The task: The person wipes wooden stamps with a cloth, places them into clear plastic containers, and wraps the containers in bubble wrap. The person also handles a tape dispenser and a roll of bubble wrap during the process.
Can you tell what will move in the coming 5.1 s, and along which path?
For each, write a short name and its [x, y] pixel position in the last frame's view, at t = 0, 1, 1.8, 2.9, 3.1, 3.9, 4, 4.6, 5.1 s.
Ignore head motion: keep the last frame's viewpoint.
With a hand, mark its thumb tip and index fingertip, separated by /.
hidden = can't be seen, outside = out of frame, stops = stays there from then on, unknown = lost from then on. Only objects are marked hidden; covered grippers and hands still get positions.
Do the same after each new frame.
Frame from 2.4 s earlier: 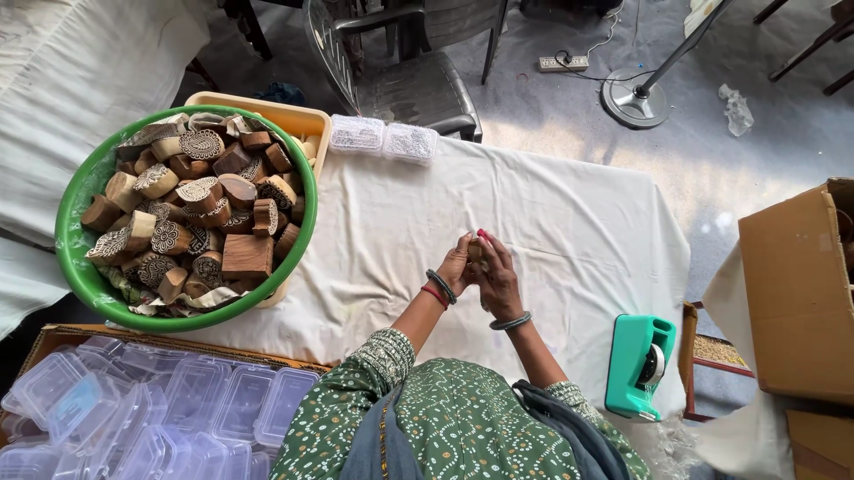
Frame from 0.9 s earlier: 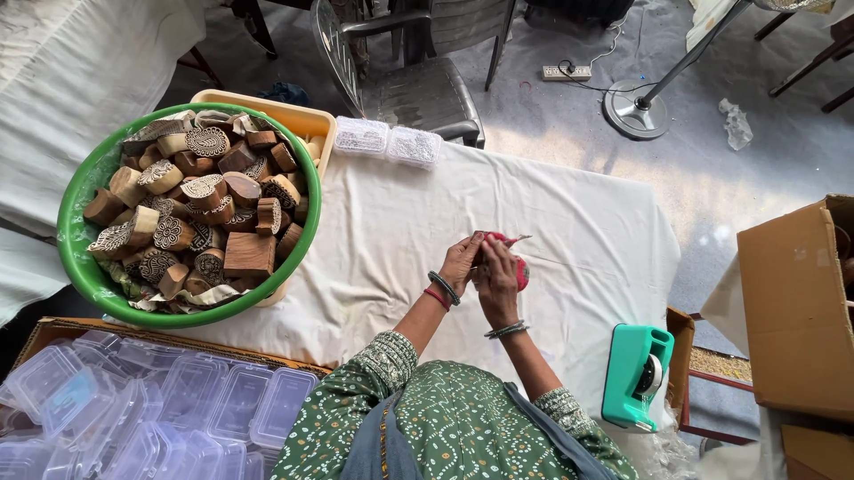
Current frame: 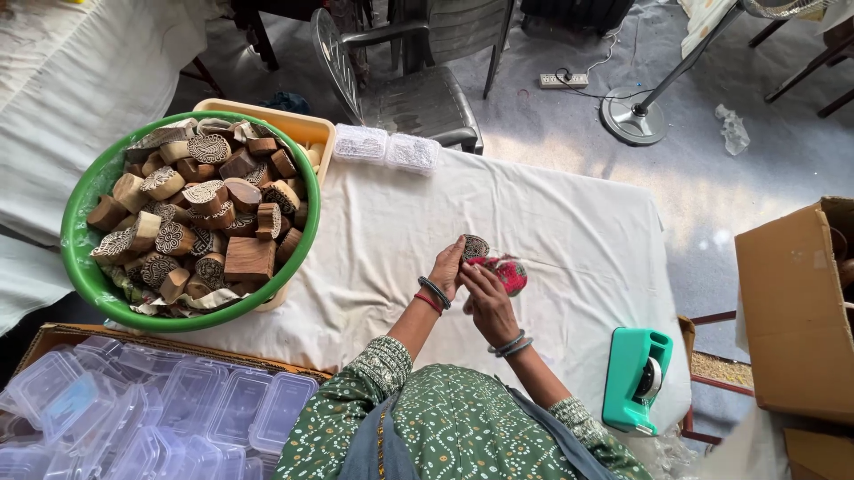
heart-shaped carved wooden stamp: [474, 249] [482, 252] [472, 256] [476, 272] [480, 274] [481, 264] [484, 264] [478, 275] [539, 280]
red patterned cloth: [504, 273] [493, 273] [484, 267] [479, 306] [478, 310] [490, 291] [489, 293] [468, 344] [468, 344]
left hand: [464, 237]/[476, 247] [466, 241]/[487, 246] [457, 241]/[485, 244] [472, 246]/[483, 264] [479, 255]/[482, 268] [477, 260]/[472, 256] [478, 263]/[473, 253] [478, 273]/[464, 251] [465, 284]/[456, 268]
right hand: [476, 292]/[467, 267] [492, 278]/[503, 257] [475, 296]/[469, 274] [498, 279]/[498, 263] [498, 274]/[494, 259] [488, 279]/[502, 260] [491, 280]/[504, 261] [490, 308]/[505, 279] [524, 288]/[550, 274]

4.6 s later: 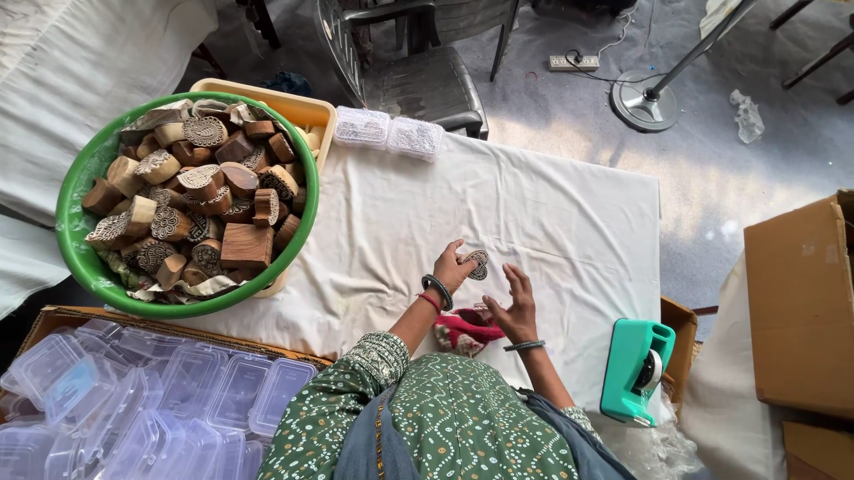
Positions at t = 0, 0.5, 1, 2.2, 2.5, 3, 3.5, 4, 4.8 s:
heart-shaped carved wooden stamp: [475, 264] [537, 268] [526, 278] [526, 265] stops
red patterned cloth: [466, 329] [466, 329] [466, 329] [482, 303] [483, 304] [487, 304] [487, 304] [489, 308] [459, 260]
small carved wooden stamp: [169, 271] [169, 271] [169, 271] [169, 271] [169, 271] [182, 261] [194, 251] [205, 241] [443, 262]
left hand: [475, 262]/[461, 239] [463, 273]/[454, 257] [391, 279]/[386, 268] [240, 172]/[194, 157] [193, 175]/[171, 149] [169, 205]/[144, 184] [184, 235]/[177, 239] [197, 236]/[189, 216] [443, 239]/[460, 243]
right hand: [487, 297]/[503, 267] [523, 277]/[548, 262] [515, 274]/[541, 264] [486, 322]/[495, 288] [489, 321]/[496, 291] [492, 321]/[500, 291] [493, 322]/[500, 293] [497, 323]/[499, 300] [469, 259]/[468, 245]

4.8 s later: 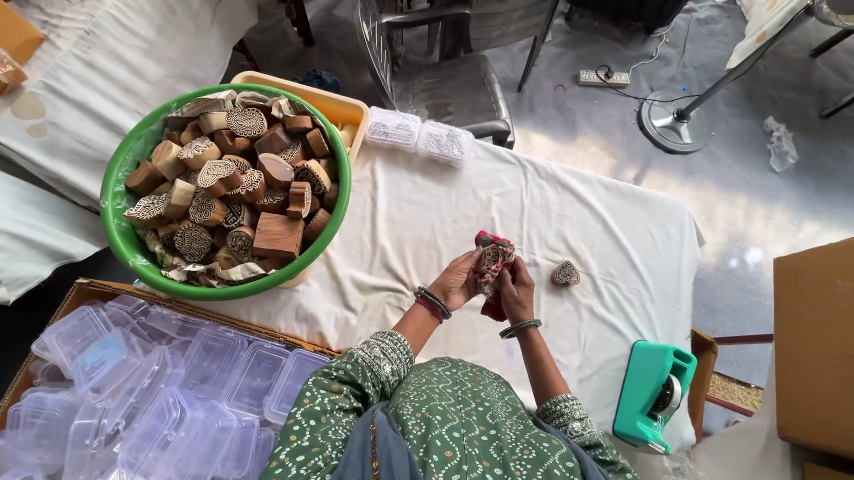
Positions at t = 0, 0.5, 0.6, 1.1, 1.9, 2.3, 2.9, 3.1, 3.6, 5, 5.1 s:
red patterned cloth: [492, 267] [479, 272] [488, 263] [505, 281] [516, 290] [513, 272] [511, 269] [513, 278] [514, 279] [507, 283] [500, 292]
small carved wooden stamp: [478, 268] [474, 257] [476, 266] [485, 263] [500, 254] [502, 265] [498, 263] [502, 259] [503, 270] [493, 263] [487, 264]
left hand: [478, 245]/[494, 250] [464, 244]/[478, 246] [470, 250]/[484, 251] [470, 240]/[488, 258] [489, 246]/[492, 234] [507, 262]/[513, 261] [501, 263]/[509, 262] [502, 265]/[509, 262] [506, 263]/[512, 272] [499, 265]/[499, 260] [492, 262]/[487, 257]
right hand: [502, 266]/[502, 252] [480, 290]/[474, 270] [497, 279]/[493, 257] [514, 281]/[516, 261] [521, 283]/[525, 269] [515, 264]/[522, 251] [500, 276]/[514, 258] [502, 284]/[516, 275] [499, 286]/[520, 277] [508, 290]/[510, 272] [502, 309]/[500, 290]

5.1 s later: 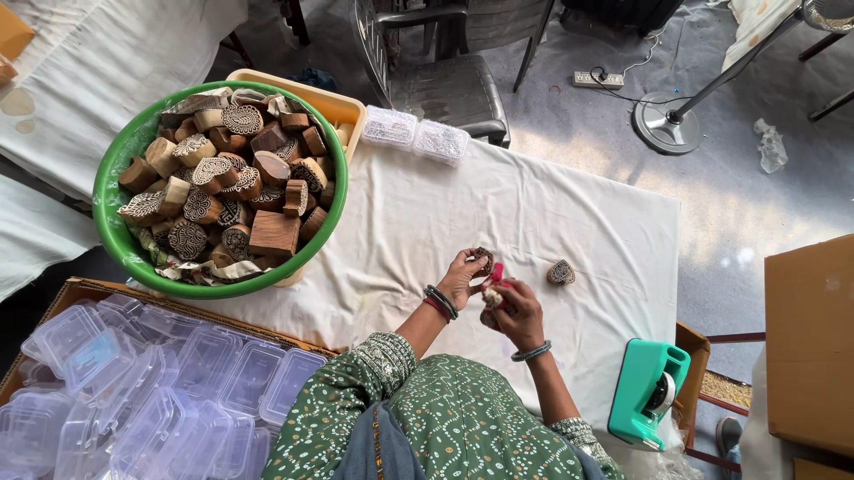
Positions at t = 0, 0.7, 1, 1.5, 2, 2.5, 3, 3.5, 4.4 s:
red patterned cloth: [495, 288] [513, 275] [499, 268] [513, 270] [503, 266] [505, 274] [507, 275] [511, 278] [492, 265]
small carved wooden stamp: [482, 260] [493, 268] [484, 268] [489, 269] [489, 262] [495, 255] [493, 256] [498, 253] [480, 262]
left hand: [486, 258]/[482, 253] [504, 279]/[502, 256] [490, 271]/[493, 251] [494, 278]/[492, 259] [495, 269]/[496, 250] [490, 264]/[488, 257] [496, 267]/[488, 241] [497, 261]/[503, 260] [489, 263]/[487, 246]
right hand: [497, 304]/[495, 286] [512, 275]/[519, 258] [497, 290]/[496, 270] [515, 284]/[513, 261] [504, 279]/[501, 258] [494, 274]/[508, 250] [494, 276]/[513, 255] [506, 272]/[512, 253] [497, 289]/[490, 264]

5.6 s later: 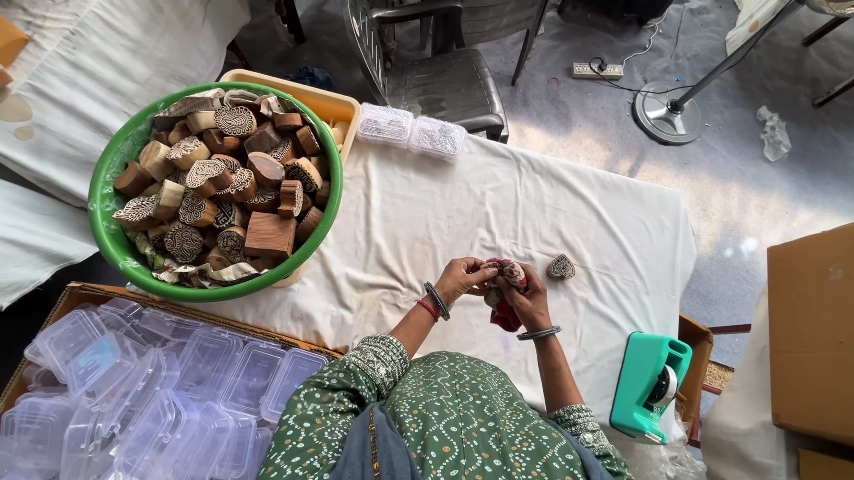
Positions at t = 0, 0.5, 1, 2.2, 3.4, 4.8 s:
red patterned cloth: [506, 288] [515, 274] [507, 275] [500, 272] [510, 307] [508, 301]
small carved wooden stamp: [490, 268] [500, 271] [494, 270] [484, 262] [499, 278] [578, 262]
left hand: [493, 269]/[493, 267] [494, 266]/[498, 264] [501, 278]/[500, 254] [491, 260]/[498, 258] [498, 291]/[499, 272] [406, 279]/[405, 271]
right hand: [498, 278]/[503, 265] [513, 267]/[521, 256] [511, 286]/[508, 260] [496, 285]/[507, 261] [499, 291]/[502, 271] [497, 325]/[506, 291]

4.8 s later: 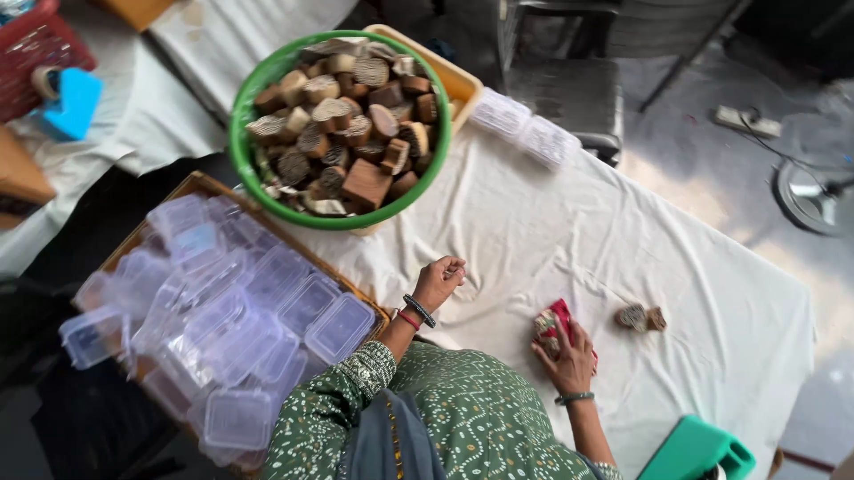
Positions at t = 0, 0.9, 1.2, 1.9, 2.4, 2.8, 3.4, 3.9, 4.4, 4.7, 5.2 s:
red patterned cloth: [555, 328] [593, 320] [589, 323] [578, 316] [576, 297] [577, 325] [583, 283] [590, 280] [578, 281] [582, 320] [559, 304]
clear plastic container: hidden [245, 323] [244, 319] [508, 254] [556, 269] [574, 284] [552, 275] [553, 279] [549, 276] [567, 285] [552, 290]
left hand: [462, 270]/[463, 262] [277, 288]/[228, 278] [257, 302]/[235, 282] [490, 239]/[481, 215] [558, 280]/[554, 240] [555, 286]/[560, 248] [547, 278]/[532, 254] [553, 298]/[547, 259] [549, 295]/[550, 265] [548, 297]/[555, 267] [541, 292]/[560, 275]
right hand: [535, 347]/[557, 317] [595, 321]/[609, 311] [591, 323]/[606, 312] [601, 304]/[606, 300] [579, 289]/[594, 271] [620, 295]/[609, 287] [565, 302]/[577, 287] [575, 291]/[586, 273] [568, 289]/[577, 274] [612, 301]/[619, 282] [572, 305]/[570, 286]

